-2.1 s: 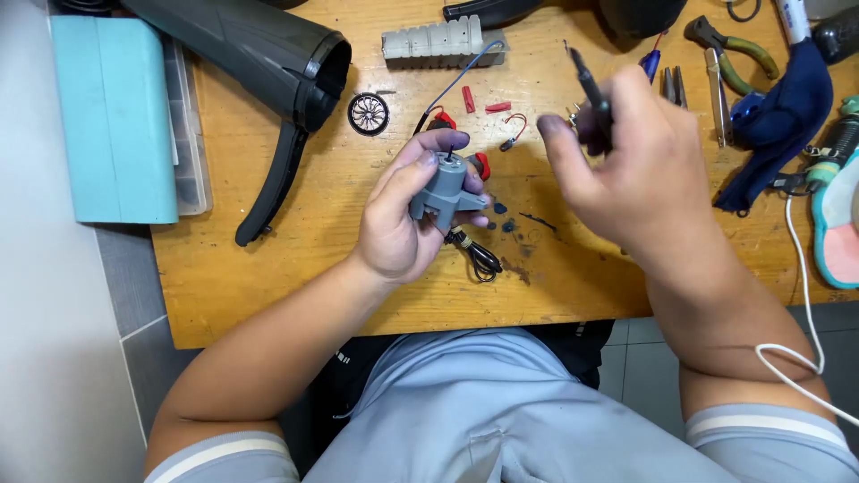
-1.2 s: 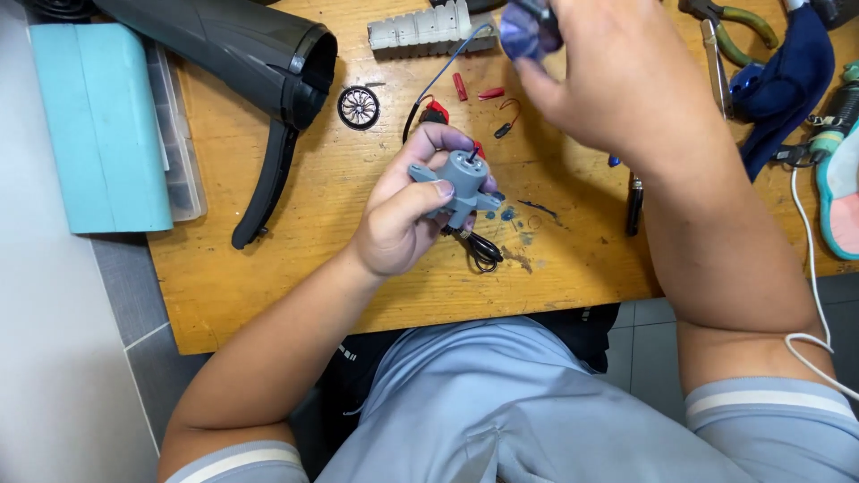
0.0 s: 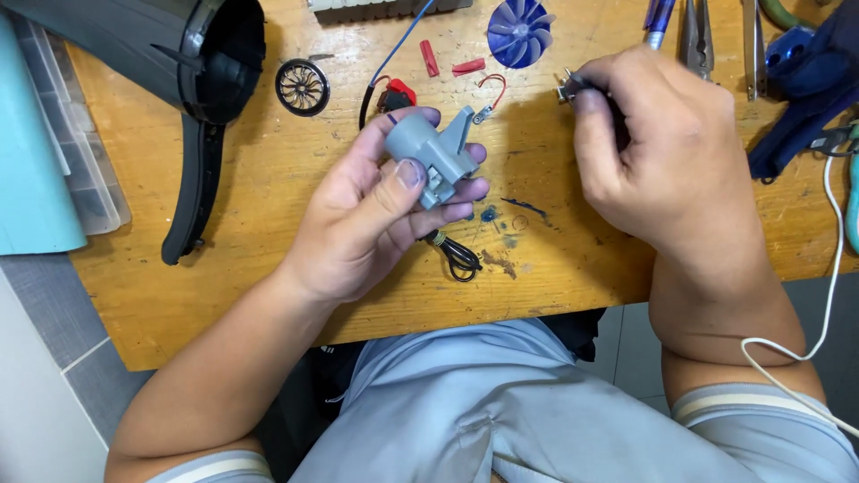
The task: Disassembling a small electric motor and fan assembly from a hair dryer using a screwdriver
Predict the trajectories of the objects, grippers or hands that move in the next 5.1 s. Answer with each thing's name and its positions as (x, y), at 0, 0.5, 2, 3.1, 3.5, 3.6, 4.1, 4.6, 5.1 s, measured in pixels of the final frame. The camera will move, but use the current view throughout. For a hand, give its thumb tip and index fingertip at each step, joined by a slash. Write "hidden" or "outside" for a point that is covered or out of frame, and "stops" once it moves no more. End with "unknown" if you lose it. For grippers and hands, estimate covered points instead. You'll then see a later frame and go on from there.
small motor in gray plastic mount: (429, 154) (433, 157) (451, 189) (467, 200) (506, 243) (517, 264) (507, 226) (491, 233) (453, 179)
gray precision screwdriver: (601, 105) (599, 123) (628, 56) (684, 51) (618, 153) (585, 176) (524, 156) (506, 174) (501, 224)
small screwdriver bit: hidden hidden hidden hidden (698, 123) (663, 143) (659, 89) (541, 120) (528, 159)
left hand: (414, 177)/(433, 125) (398, 149)/(464, 157) (467, 228)/(447, 154) (481, 228)/(469, 166) (505, 278)/(520, 213) (513, 298)/(535, 235) (504, 256)/(506, 194) (495, 256)/(483, 205) (463, 204)/(456, 147)
right hand: (590, 93)/(584, 87) (582, 116)/(573, 107) (638, 63)/(612, 35) (656, 34)/(674, 69) (641, 98)/(635, 83) (618, 130)/(613, 113) (652, 96)/(648, 72) (558, 125)/(556, 117) (549, 152)/(541, 145)

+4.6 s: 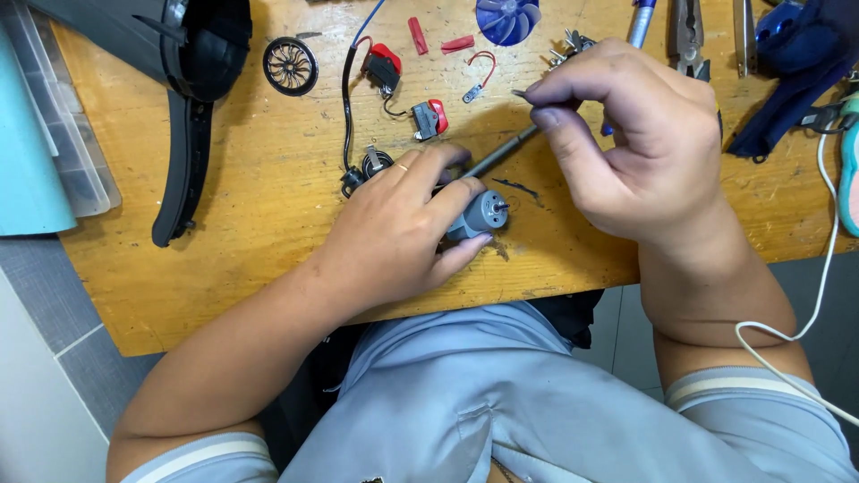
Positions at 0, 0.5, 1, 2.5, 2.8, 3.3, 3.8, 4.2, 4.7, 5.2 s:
small motor in gray plastic mount: (479, 215) (438, 157) (437, 147) (437, 138) (436, 146) (431, 151) (429, 154) (426, 159) (417, 130) (430, 142)
gray precision screwdriver: (494, 156) (487, 206) stops
small screwdriver bit: (525, 95) (511, 133) (483, 135) (480, 122) (480, 132) (479, 141) (477, 148) (473, 147) (506, 122) (481, 137)
left hand: (484, 238)/(471, 186) (449, 183)/(440, 124) (439, 169)/(433, 108) (447, 160)/(434, 99) (451, 174)/(435, 100) (447, 180)/(435, 101) (441, 168)/(442, 109) (440, 162)/(446, 125) (423, 142)/(424, 84) (439, 162)/(436, 88)
right hand: (541, 100)/(539, 92) (531, 125)/(524, 120) (496, 139)/(499, 127) (500, 103)/(485, 130) (500, 108)/(487, 136) (497, 123)/(493, 146) (492, 142)/(490, 158) (487, 146)/(488, 161) (523, 106)/(515, 141) (506, 110)/(504, 158)

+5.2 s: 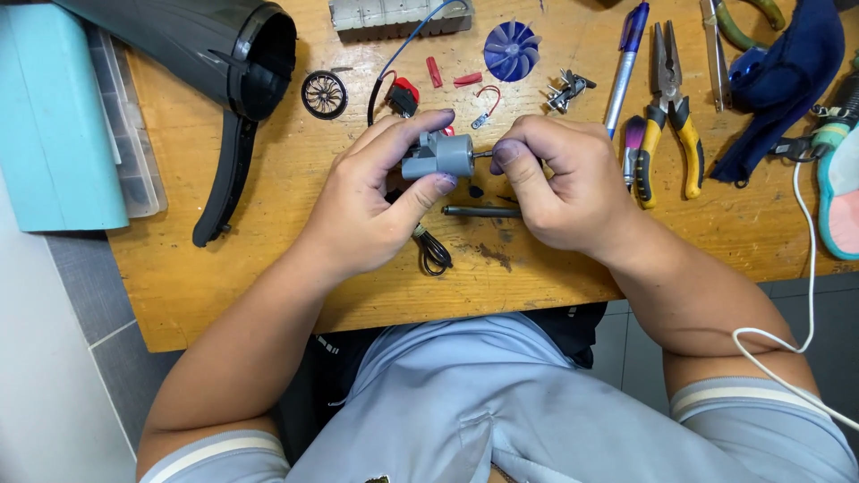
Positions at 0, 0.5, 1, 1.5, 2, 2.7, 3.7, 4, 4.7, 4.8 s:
small motor in gray plastic mount: (440, 157) (441, 163) (423, 139) (405, 184) (401, 162) (368, 142) (355, 139) (408, 161) (428, 163) (429, 163)
gray precision screwdriver: (491, 212) (491, 212) (491, 212) (491, 212) (491, 212) (512, 159) (538, 110) (634, 94) (609, 152) (610, 151)
small screwdriver bit: (485, 154) (482, 155) (537, 102) (466, 170) (455, 172) hidden (421, 133) (491, 140) (468, 154) (469, 155)
left hand: (448, 175)/(447, 113) (453, 182)/(448, 123) (436, 172)/(416, 123) (453, 205)/(423, 165) (442, 169)/(404, 101) (407, 140)/(351, 64) (402, 136)/(360, 85) (450, 177)/(406, 120) (454, 180)/(433, 137) (454, 180)/(434, 138)
right hand: (506, 131)/(504, 173) (502, 135)/(497, 170) (546, 100)/(537, 121) (477, 170)/(473, 155) (465, 177)/(456, 164) (515, 161)/(498, 130) (555, 108)/(562, 92) (658, 85)/(665, 65) (617, 161)/(642, 127) (616, 160)/(640, 129)

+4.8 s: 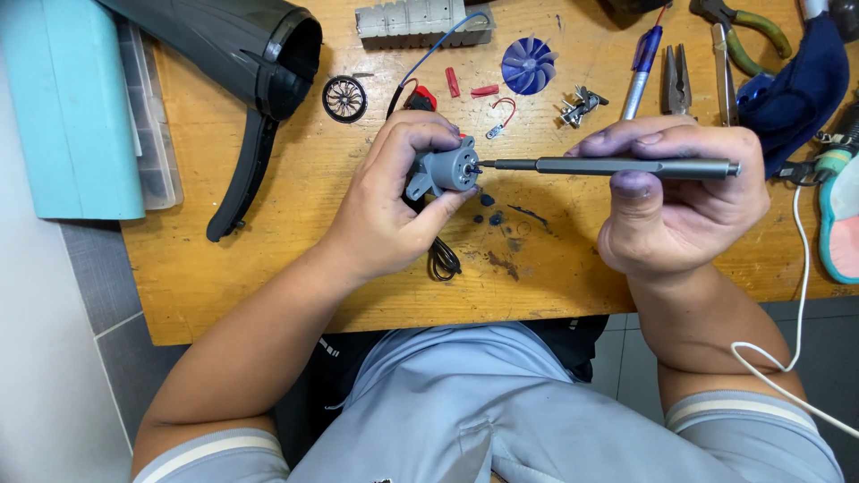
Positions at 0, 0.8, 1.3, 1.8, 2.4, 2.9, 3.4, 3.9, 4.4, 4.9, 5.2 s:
small motor in gray plastic mount: (446, 170) (439, 164) (430, 162) (426, 188) (401, 174) (395, 162) (423, 175) (411, 158) stops
gray precision screwdriver: (624, 166) (609, 160) (568, 144) (544, 185) (514, 190) (506, 193) (534, 192) (533, 179) (521, 178) stops
small screwdriver bit: (487, 164) (479, 154) (474, 149) (473, 180) (451, 182) (444, 185) (468, 191) (461, 174) (457, 174) (457, 169) (463, 170)
left hand: (469, 188)/(452, 147) (460, 182)/(446, 139) (440, 183)/(446, 133) (456, 217)/(446, 165) (431, 158)/(423, 163) (422, 140)/(422, 157) (454, 168)/(444, 166) (440, 150)/(436, 145) (444, 149)/(435, 141) (446, 151)/(432, 139) (447, 157)/(437, 145)
right hand: (630, 175)/(653, 146) (609, 164)/(629, 138) (629, 117)/(619, 171) (570, 178)/(560, 201) (529, 191)/(516, 203) (522, 189)/(505, 185) (543, 188)/(534, 179) (528, 188)/(522, 159) (525, 177)/(509, 165) (518, 177)/(508, 163) (521, 180)/(516, 159)

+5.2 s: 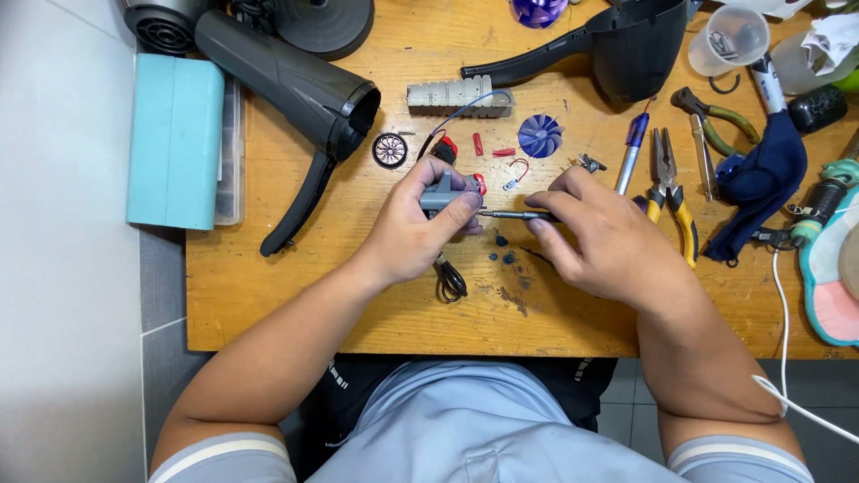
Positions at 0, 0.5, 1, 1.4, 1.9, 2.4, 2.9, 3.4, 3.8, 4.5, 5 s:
small motor in gray plastic mount: (447, 199) (445, 195) (441, 195) (442, 197) (444, 200) (444, 199) (444, 198) (442, 197) (450, 206) (424, 183) (423, 182)
gray precision screwdriver: (536, 216) (534, 212) (524, 211) (523, 213) (525, 214) (525, 215) (526, 215) (528, 219) (537, 229) (587, 186) (538, 242)
small screwdriver bit: (486, 213) (484, 209) (482, 210) (484, 213) (485, 214) (484, 212) (484, 212) (485, 214) (514, 218) (507, 231) (504, 238)
left hand: (476, 199)/(467, 191) (471, 195)/(462, 186) (467, 194)/(459, 185) (470, 199)/(460, 189) (472, 200)/(462, 189) (474, 201)/(462, 190) (472, 199)/(462, 188) (469, 197)/(459, 186) (479, 206)/(469, 193) (451, 181)/(440, 169) (445, 176)/(433, 166)
right hand: (535, 224)/(531, 207) (536, 221)/(533, 203) (533, 217)/(533, 200) (528, 220)/(527, 201) (528, 224)/(526, 202) (528, 226)/(528, 205) (528, 225)/(527, 209) (533, 226)/(537, 209) (504, 230)/(497, 213) (556, 191)/(555, 181) (542, 251)/(548, 247)

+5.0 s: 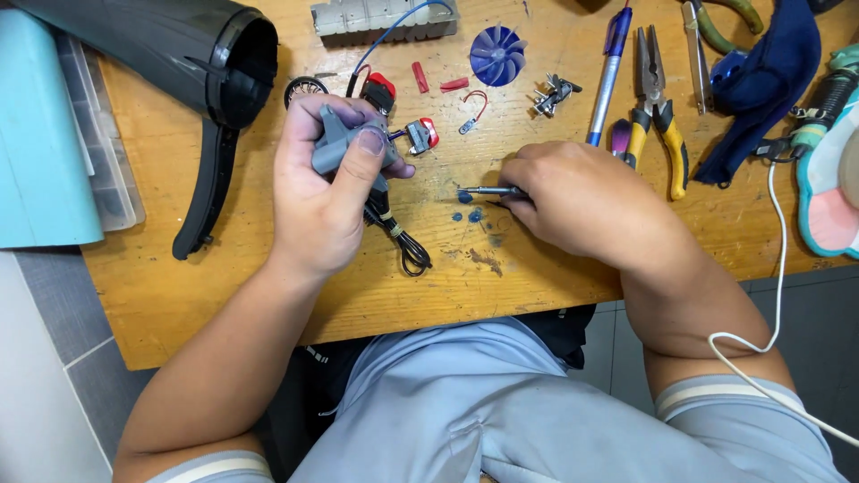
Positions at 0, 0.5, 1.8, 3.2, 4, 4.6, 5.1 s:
small motor in gray plastic mount: (346, 148) (364, 153) (385, 154) (393, 161) (390, 172) stops
gray precision screwdriver: (507, 190) (593, 91) (496, 162) (493, 169) (487, 174) (487, 188) (488, 180)
small screwdriver bit: (467, 190) (555, 64) (438, 155) (438, 162) (441, 166) (438, 181) (442, 176)
left hand: (373, 136)/(357, 123) (392, 152)/(378, 135) (386, 149)/(402, 103) (405, 161)/(412, 110) (416, 178)/(417, 135) (416, 187)/(409, 158) (418, 188)/(413, 158)
right hand: (512, 200)/(519, 194) (567, 102)/(576, 89) (514, 162)/(497, 153) (516, 162)/(498, 162) (505, 176)/(486, 181) (499, 189)/(476, 188) (498, 181)/(481, 195)

